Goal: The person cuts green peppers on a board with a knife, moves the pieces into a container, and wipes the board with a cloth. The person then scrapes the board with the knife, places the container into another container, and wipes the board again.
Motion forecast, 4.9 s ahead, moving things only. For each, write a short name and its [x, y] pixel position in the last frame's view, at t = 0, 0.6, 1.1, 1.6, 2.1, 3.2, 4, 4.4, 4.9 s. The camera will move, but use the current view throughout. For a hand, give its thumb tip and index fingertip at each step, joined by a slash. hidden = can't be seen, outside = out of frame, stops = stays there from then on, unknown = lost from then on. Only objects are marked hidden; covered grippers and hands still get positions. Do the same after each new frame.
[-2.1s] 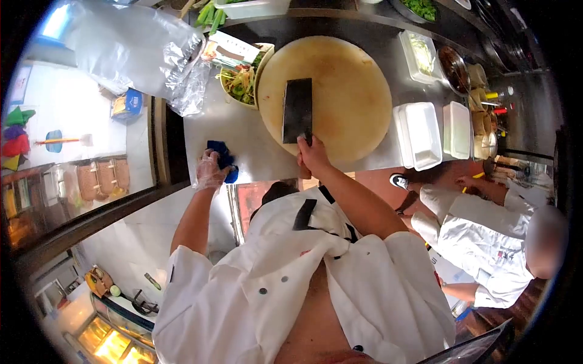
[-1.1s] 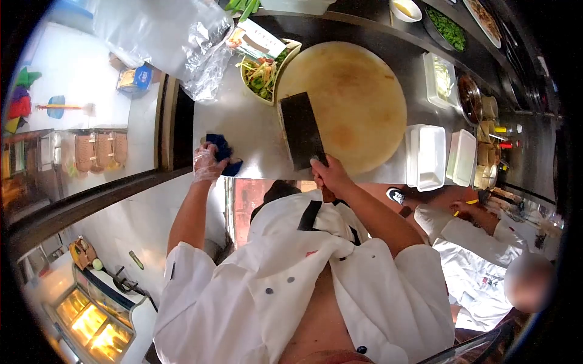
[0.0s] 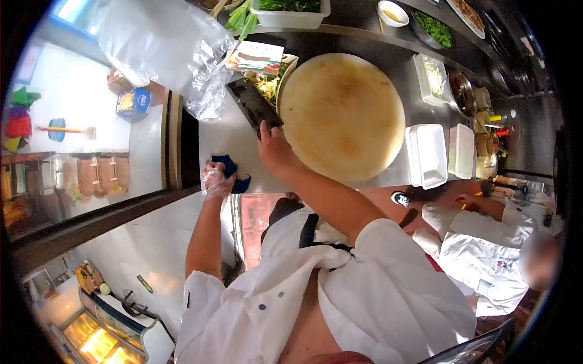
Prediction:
cleaver with wooden handle: [256, 107] [272, 139] [324, 163] [291, 118] [326, 104] [361, 122] stops
blue cloth: [228, 172] [229, 172] [232, 171] [317, 114] [261, 82] [256, 93] [254, 141] stops
left hand: [234, 175]/[223, 167] [234, 176]/[223, 168] [231, 168]/[221, 162] [323, 131]/[324, 115] [263, 74]/[256, 71] [252, 75]/[238, 72] [266, 162]/[262, 153] [323, 160]/[322, 154] [435, 146]/[430, 151]
right hand: [259, 141]/[264, 122] [281, 176]/[285, 155] [346, 200]/[343, 178] [338, 160]/[322, 144] [356, 146]/[344, 124] [377, 156]/[374, 161] [379, 152]/[380, 136] [388, 209]/[387, 206] [440, 187]/[439, 185]

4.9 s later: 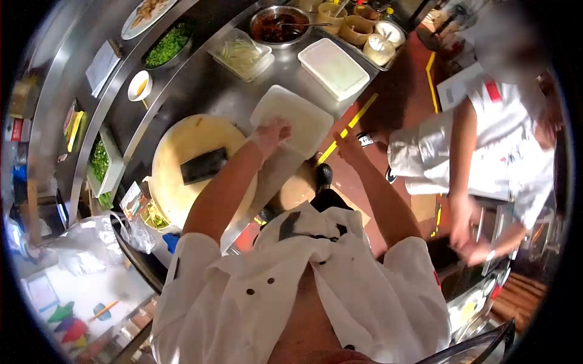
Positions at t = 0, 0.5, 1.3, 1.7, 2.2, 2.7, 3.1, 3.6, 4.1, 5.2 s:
left hand: [280, 115]/[285, 122] [285, 73]/[279, 88] [276, 101]/[282, 109] [272, 103]/[280, 99] [273, 93]/[280, 95] [251, 98]/[272, 93] [190, 144]/[201, 149] [130, 227]/[128, 223] [174, 242]/[166, 240] [140, 213]/[141, 209]
right hand: [333, 137]/[338, 131] [324, 116]/[320, 109] [327, 132]/[324, 121] [327, 135]/[324, 124] [322, 133]/[322, 123] [321, 134]/[320, 124] [326, 131]/[331, 116] [338, 177]/[338, 173] [331, 203]/[335, 199] [206, 239]/[217, 224]

